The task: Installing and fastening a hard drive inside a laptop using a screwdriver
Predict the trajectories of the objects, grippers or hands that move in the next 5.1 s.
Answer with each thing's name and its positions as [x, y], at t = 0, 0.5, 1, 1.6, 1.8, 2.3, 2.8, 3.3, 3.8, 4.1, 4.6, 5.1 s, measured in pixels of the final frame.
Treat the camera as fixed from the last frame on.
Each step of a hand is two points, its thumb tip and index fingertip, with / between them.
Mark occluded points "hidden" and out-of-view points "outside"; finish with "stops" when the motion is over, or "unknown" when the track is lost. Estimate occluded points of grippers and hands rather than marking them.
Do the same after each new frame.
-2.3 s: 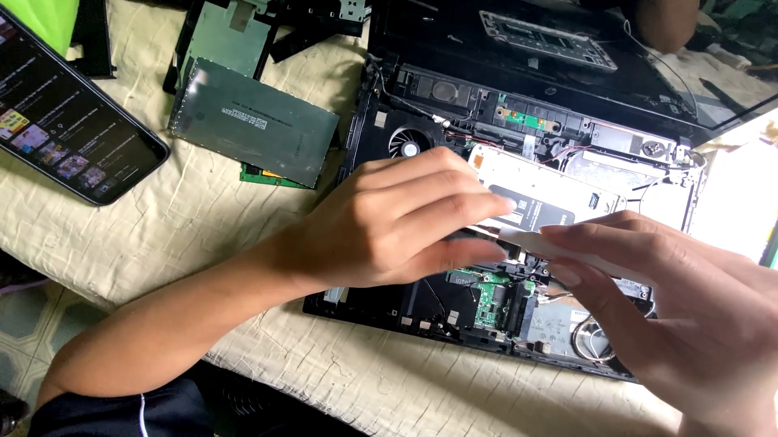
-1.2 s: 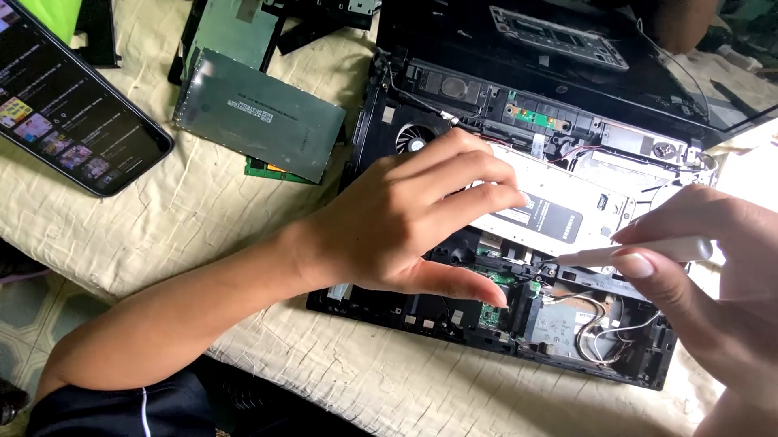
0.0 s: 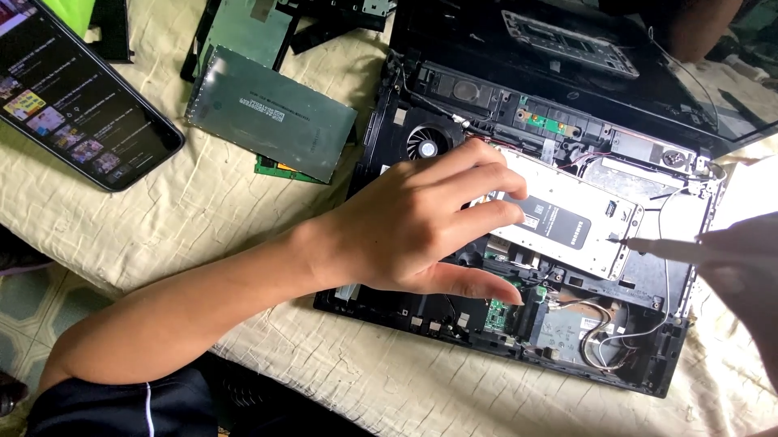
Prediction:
white precision screwdriver: [693, 252] [701, 232] [652, 181] [646, 179] [641, 180] [638, 182] [637, 180] [635, 178] [627, 182] [652, 174] [639, 171] [659, 179]
white Samsung phone body with black label: [554, 212] [565, 211] [582, 224] [594, 225] [590, 223] [582, 223] [580, 221] [581, 221] [575, 221] [581, 222] [575, 217] [571, 214]
left hand: [517, 303]/[514, 222] [523, 269]/[510, 223] [575, 200]/[574, 189] [624, 160]/[652, 151] [617, 164]/[649, 150] [587, 170]/[644, 156] [578, 170]/[640, 161] [582, 170]/[639, 163] [609, 192]/[632, 182] [648, 188]/[638, 180] [640, 199]/[649, 171] [606, 174]/[627, 187]
right hand: [698, 266]/[705, 232] [691, 220]/[694, 214] [624, 178]/[643, 190] [625, 173]/[636, 184] [618, 178]/[626, 184] [617, 177]/[624, 183] [614, 175]/[629, 183] [608, 176]/[629, 183] [588, 173]/[683, 211] [627, 168]/[653, 168] [624, 143]/[689, 202] [638, 174]/[660, 171]

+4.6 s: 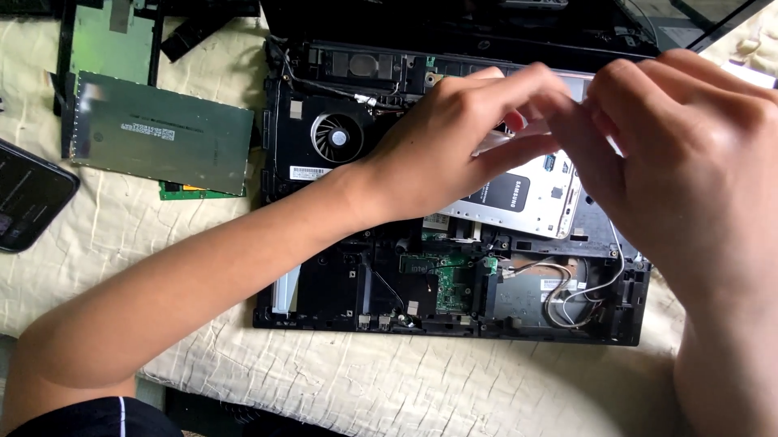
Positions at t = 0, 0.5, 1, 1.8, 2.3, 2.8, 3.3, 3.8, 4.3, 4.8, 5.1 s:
white precision screwdriver: [559, 118] [584, 121] [581, 113] [566, 129] [565, 139] [564, 150] [563, 162] hidden hidden hidden hidden
white Samsung phone body with black label: [496, 182] [496, 178] [491, 187] [471, 216] [467, 207] [457, 210] [462, 211] [459, 213] [467, 210] stops
left hand: [559, 150]/[559, 118] [523, 129]/[545, 138] [535, 134]/[550, 131] [525, 173]/[521, 165] [514, 193]/[525, 191] [523, 177]/[521, 136] [506, 171]/[526, 175] [514, 180]/[497, 157] [516, 175]/[508, 166] [468, 179]/[502, 154] [469, 175]/[506, 150]
right hand: [538, 90]/[615, 142] [562, 120]/[584, 112] [553, 134]/[574, 104] [549, 104]/[628, 153] [529, 204]/[525, 158] [505, 132]/[561, 166] [532, 169]/[528, 151] [500, 136]/[518, 149] [502, 156]/[508, 147] [511, 130]/[516, 157] [519, 124]/[524, 154]

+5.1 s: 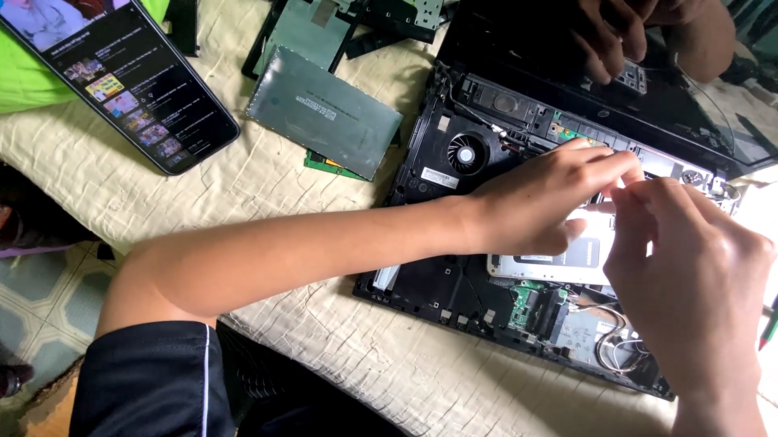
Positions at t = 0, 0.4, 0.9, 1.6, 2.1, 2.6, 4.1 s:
white precision screwdriver: hidden [631, 217] [642, 209] [645, 214] [677, 223] outside [721, 199]
white Samsung phone body with black label: [565, 244] [565, 246] [563, 248] [564, 245] [568, 247] [586, 247] [584, 222]
left hand: [565, 217]/[617, 203] [581, 225]/[631, 188] [577, 225]/[632, 188] [585, 226]/[635, 192] [588, 227]/[638, 187] [597, 209]/[644, 192] [530, 236]/[618, 228]
right hand: [629, 186]/[628, 210] [606, 214]/[605, 211] [612, 203]/[611, 213] [615, 212]/[614, 193] [629, 206]/[648, 227] outside/[765, 187] [679, 190]/[693, 191]

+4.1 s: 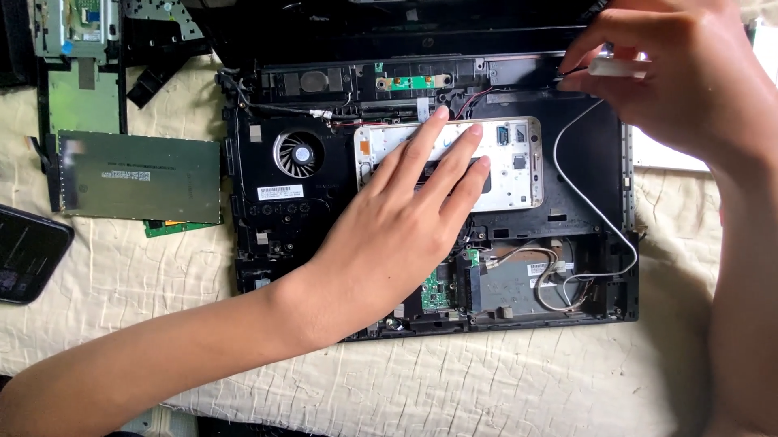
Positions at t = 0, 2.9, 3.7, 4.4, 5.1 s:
white precision screwdriver: [608, 68] [570, 180] [454, 263] [464, 245] [507, 256]
white Samsung phone body with black label: [449, 166] [350, 192] [342, 194] [348, 195] [314, 205]
left hand: [405, 204]/[482, 160] [397, 244]/[396, 236] [360, 237]/[359, 237] [374, 256]/[369, 266] [342, 256]/[361, 250]
right hand: [563, 77]/[574, 73] [530, 221]/[520, 201] [411, 227]/[414, 213] [421, 250]/[409, 219] unknown

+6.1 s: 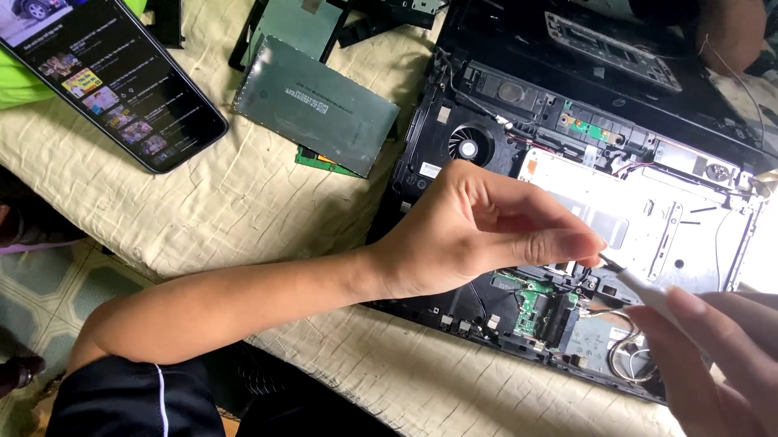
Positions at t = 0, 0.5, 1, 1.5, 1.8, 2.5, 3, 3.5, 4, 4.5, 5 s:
white precision screwdriver: [663, 303] [647, 295] [637, 291] [631, 288] [635, 287] [659, 299] [724, 288] [712, 257] [700, 245] [694, 245] [690, 250]
white Samsung phone body with black label: [593, 214] [593, 214] [593, 214] [593, 214] [593, 214] [593, 214] [593, 214] [628, 215] [634, 215] [631, 216] [613, 217]
left hand: [576, 260]/[595, 246] [573, 257]/[591, 242] [571, 253]/[590, 247] [571, 258]/[587, 247] [573, 265]/[584, 252] [573, 277]/[580, 256] [579, 272]/[587, 241] [584, 228]/[586, 234] [586, 231]/[584, 235] [584, 234]/[584, 238] [579, 241]/[581, 242]
right hand: [639, 314]/[673, 281] [628, 304]/[652, 265] [621, 302]/[629, 258] [622, 285]/[618, 255] [621, 293]/[616, 258] [619, 284]/[628, 261] [714, 321]/[712, 318] [673, 252]/[688, 251] [663, 239]/[684, 245] [659, 240]/[678, 247] [671, 245]/[675, 234]

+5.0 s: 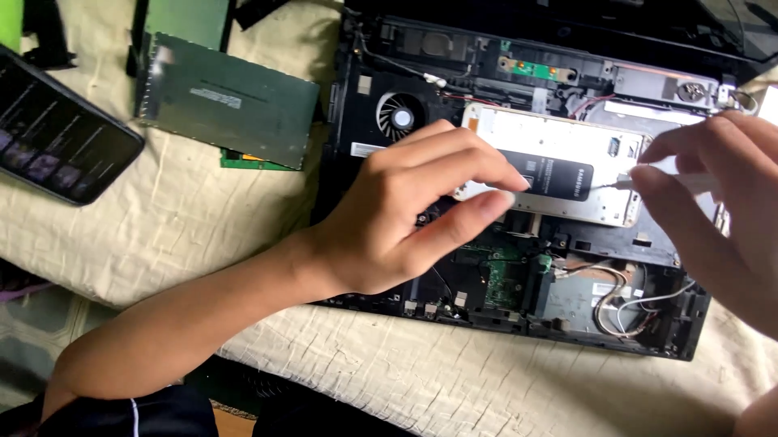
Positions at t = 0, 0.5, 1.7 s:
right hand: [646, 181]/[651, 168] [690, 164]/[653, 151] [653, 167]/[651, 146]

